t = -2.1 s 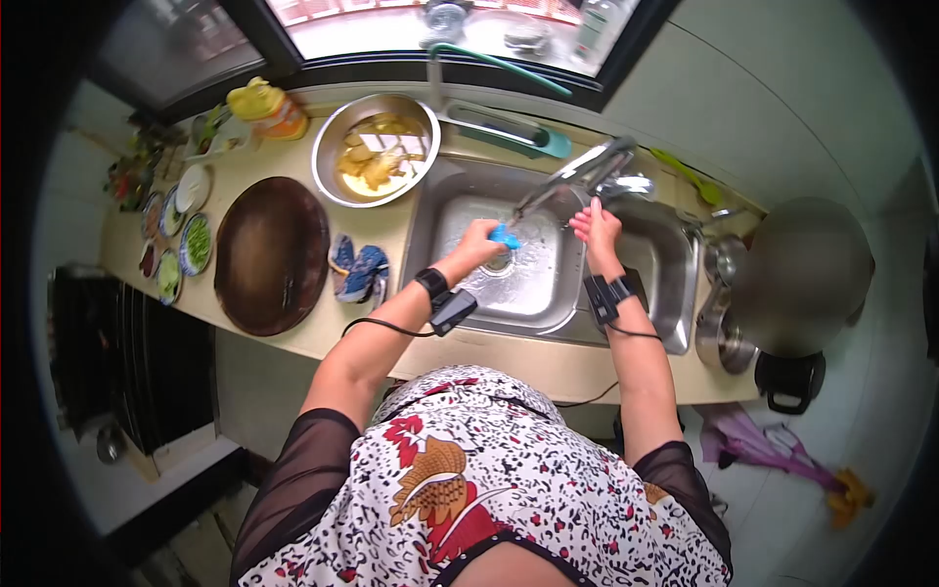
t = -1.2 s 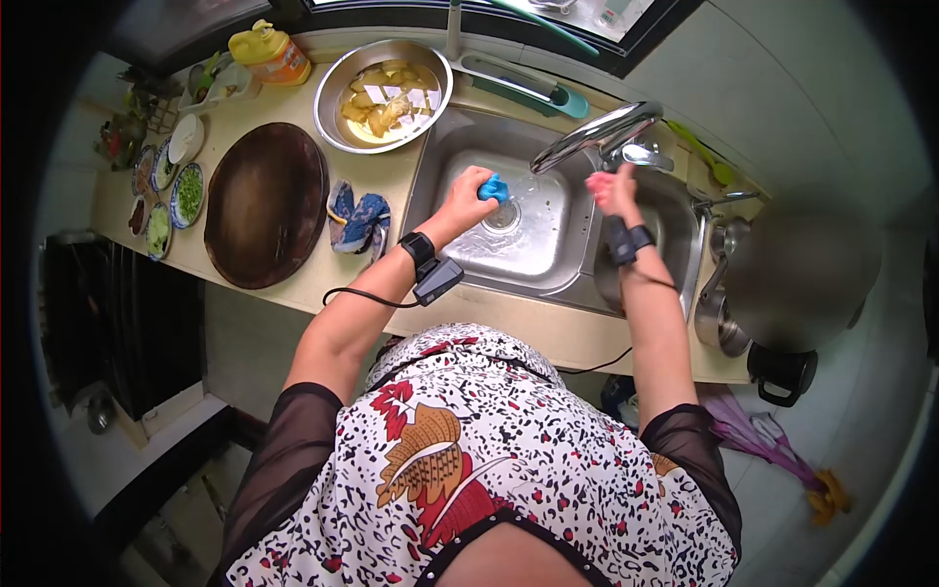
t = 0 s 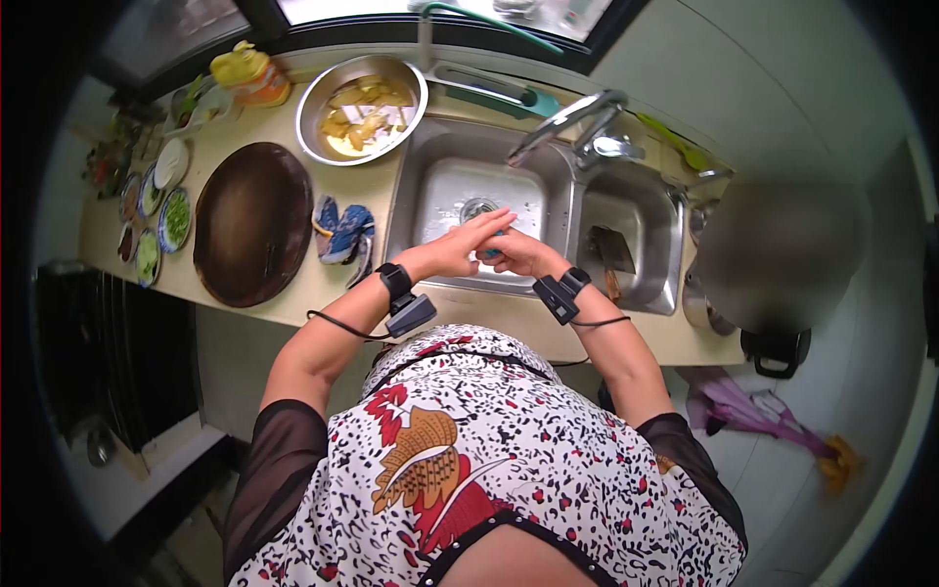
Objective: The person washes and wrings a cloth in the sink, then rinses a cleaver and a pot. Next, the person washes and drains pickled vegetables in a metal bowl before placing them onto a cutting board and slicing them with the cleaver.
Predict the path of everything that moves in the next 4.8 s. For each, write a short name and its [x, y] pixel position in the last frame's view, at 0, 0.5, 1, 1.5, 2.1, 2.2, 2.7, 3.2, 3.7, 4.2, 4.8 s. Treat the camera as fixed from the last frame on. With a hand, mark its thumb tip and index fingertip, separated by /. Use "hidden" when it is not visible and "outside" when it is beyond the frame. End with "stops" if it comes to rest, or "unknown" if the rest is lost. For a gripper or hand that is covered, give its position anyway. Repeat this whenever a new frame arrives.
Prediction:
blue cloth: [491, 249] [508, 249] [524, 250] [539, 250] [590, 241] [597, 240] [633, 234] [657, 233] [677, 217] [648, 209] [673, 208]
left hand: [479, 259]/[516, 216] [481, 239]/[488, 230] [507, 254]/[501, 249] [523, 273]/[566, 256] [547, 267]/[542, 266] [560, 269]/[554, 269] [628, 250]/[624, 223] [653, 217]/[645, 214] [676, 195]/[679, 191] [651, 193]/[649, 185] [666, 209]/[675, 200]
right hand: [479, 250]/[480, 244] [482, 255]/[475, 245] [514, 252]/[514, 251] [521, 285]/[538, 279] [556, 269]/[556, 268] [570, 271]/[568, 271] [652, 222]/[672, 199] [690, 195]/[688, 195] [681, 206]/[680, 209] [718, 172]/[710, 172] [693, 192]/[675, 202]

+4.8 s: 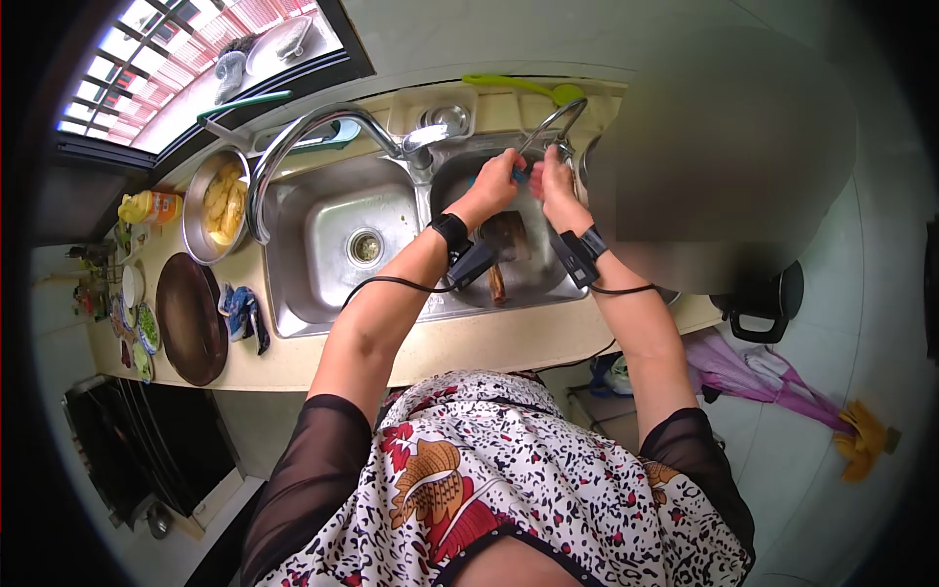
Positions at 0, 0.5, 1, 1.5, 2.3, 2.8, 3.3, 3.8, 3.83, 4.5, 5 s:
blue cloth: [519, 175] [510, 188] [505, 181] [505, 179] [505, 177] [510, 181] [499, 203] [479, 258] [479, 260] hidden hidden
left hand: [509, 180]/[520, 163] [509, 206]/[502, 179] [473, 156]/[475, 167] [534, 165]/[526, 165] [497, 158]/[508, 169] [497, 171]/[510, 165] [488, 181]/[493, 184] [476, 234]/[482, 211] [474, 236]/[478, 212] [453, 274]/[451, 266] [443, 289]/[438, 288]
right hand: [546, 142]/[530, 163] [524, 167]/[530, 173] [521, 154]/[510, 153] [519, 162]/[505, 169] [510, 167]/[509, 166] [547, 163]/[545, 161] [506, 153]/[499, 172] [456, 243]/[449, 249] [456, 248]/[450, 252] [455, 296]/[449, 286] [445, 277]/[447, 273]

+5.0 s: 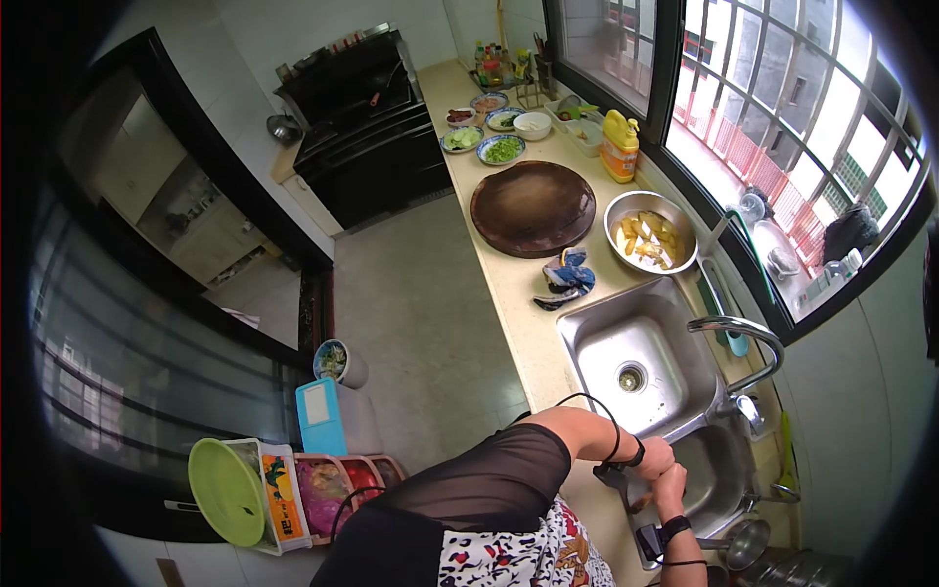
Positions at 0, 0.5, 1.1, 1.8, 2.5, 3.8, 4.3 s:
blue cloth: hidden hidden hidden [605, 324] [666, 261] [745, 264] [745, 264]
left hand: [654, 471]/[652, 467] [649, 470]/[646, 465] [602, 437]/[605, 433] [591, 306]/[607, 307] [655, 232]/[663, 224] [751, 214]/[758, 200] [721, 230]/[732, 217]
right hand: [657, 468]/[659, 468] [660, 453]/[666, 453] [613, 428]/[625, 422] [615, 309]/[618, 318] [699, 270]/[693, 250] [814, 310]/[817, 298] [661, 545]/[666, 542]

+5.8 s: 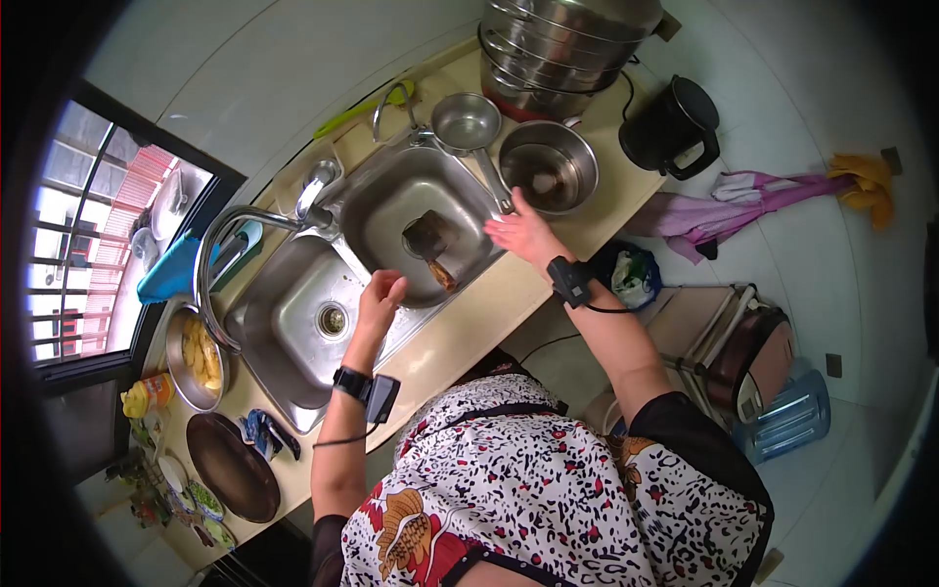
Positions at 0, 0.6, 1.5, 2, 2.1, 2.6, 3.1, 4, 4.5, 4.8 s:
cleaver with wooden handle: [431, 242] [431, 242] [431, 242] [431, 242] [428, 242] [413, 238] [407, 236] [401, 250] [390, 248] [388, 232]
steel ladle: [465, 125] [453, 134] [614, 147] stops
small steel pot: [547, 167] [547, 167] [547, 167] [547, 167] [542, 169] [504, 172] [425, 197] [496, 195] [547, 202] [565, 174]
left hand: [405, 279]/[400, 275] [450, 258]/[446, 260] [396, 311]/[395, 311] [436, 274]/[435, 285] [437, 265]/[439, 276] [413, 267]/[412, 277] [407, 252]/[408, 263] [398, 268]/[396, 281] [378, 256]/[376, 268] [376, 238]/[375, 250]
right hand: [522, 190]/[499, 217] [506, 198]/[498, 221] [639, 209]/[617, 218] [556, 191]/[536, 224] [549, 195]/[534, 214] [534, 201]/[533, 204] [461, 218]/[481, 198] [526, 228]/[532, 228] [559, 236]/[549, 239] [545, 213]/[530, 223]

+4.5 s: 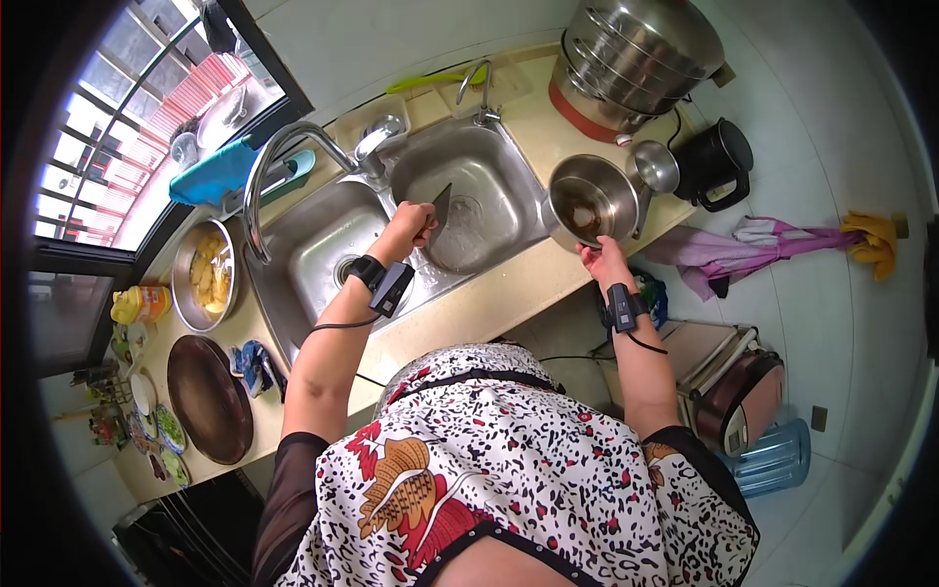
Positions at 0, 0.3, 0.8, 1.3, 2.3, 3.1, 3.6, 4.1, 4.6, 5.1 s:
cleaver with wooden handle: [439, 208] [441, 193] [452, 177] [461, 183] [470, 158] [449, 185] [458, 180] [471, 165] [428, 210] [376, 263]
small steel pot: [591, 203] [617, 187] stops
small gooseneck tap: [478, 76] [478, 76] [481, 82] [481, 74] [481, 74] [481, 74] [484, 87] [491, 97] [490, 103] [470, 103]
left hand: [433, 208]/[428, 218] [436, 191]/[432, 201] [443, 170]/[440, 169] [451, 164]/[449, 163] [444, 120]/[449, 136] [391, 174]/[400, 179] [445, 166]/[443, 161] [462, 146]/[456, 142] [396, 194]/[391, 192] [325, 269]/[321, 268]
right hand: [597, 234]/[587, 236] [590, 210]/[574, 217] [495, 120]/[506, 98] [483, 107]/[480, 99] [473, 101]/[467, 108] [480, 139]/[477, 144] [473, 125]/[468, 132] [473, 132]/[465, 132] [500, 121]/[499, 118] [484, 158]/[477, 153]

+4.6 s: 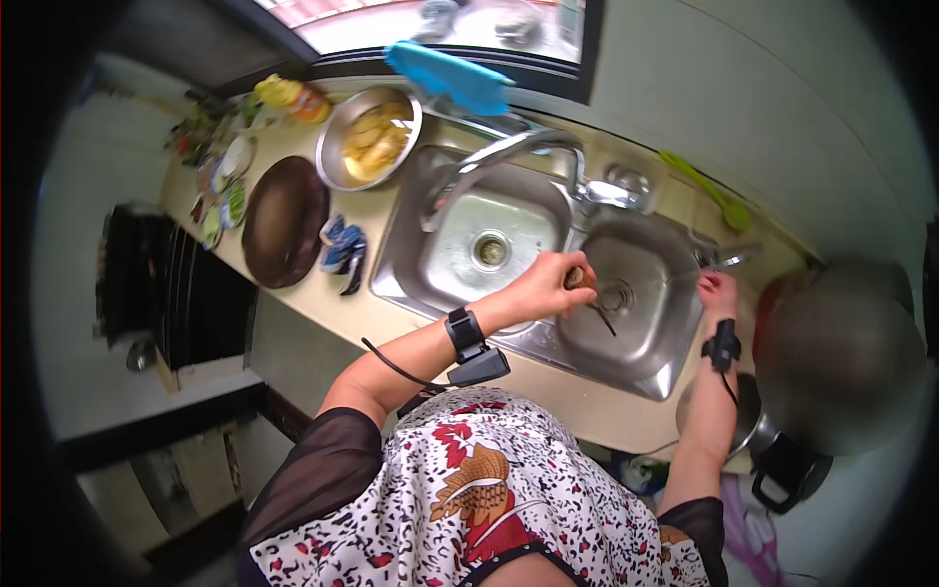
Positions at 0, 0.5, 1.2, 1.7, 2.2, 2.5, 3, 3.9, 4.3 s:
cleaver with wooden handle: [599, 311] [520, 312] [269, 224] stops
metal bowl of pickled vegetables: [368, 138] [368, 138] [368, 138] [368, 138] [364, 151] [359, 174] [341, 182] [372, 185] [372, 185]
left hand: [591, 294]/[589, 284] [475, 303]/[473, 292] [224, 270]/[222, 262] [248, 265]/[243, 260] [248, 233]/[245, 223] [338, 197]/[341, 167] [367, 180]/[377, 170] [352, 161]/[359, 153] [364, 170]/[362, 148]
right hand: [715, 272]/[716, 269] [676, 300]/[676, 289] [522, 309]/[522, 302] [365, 184]/[375, 198] [373, 193]/[379, 195] [371, 219]/[378, 221] [361, 207]/[365, 226] [393, 189]/[391, 191] [380, 195]/[380, 169]

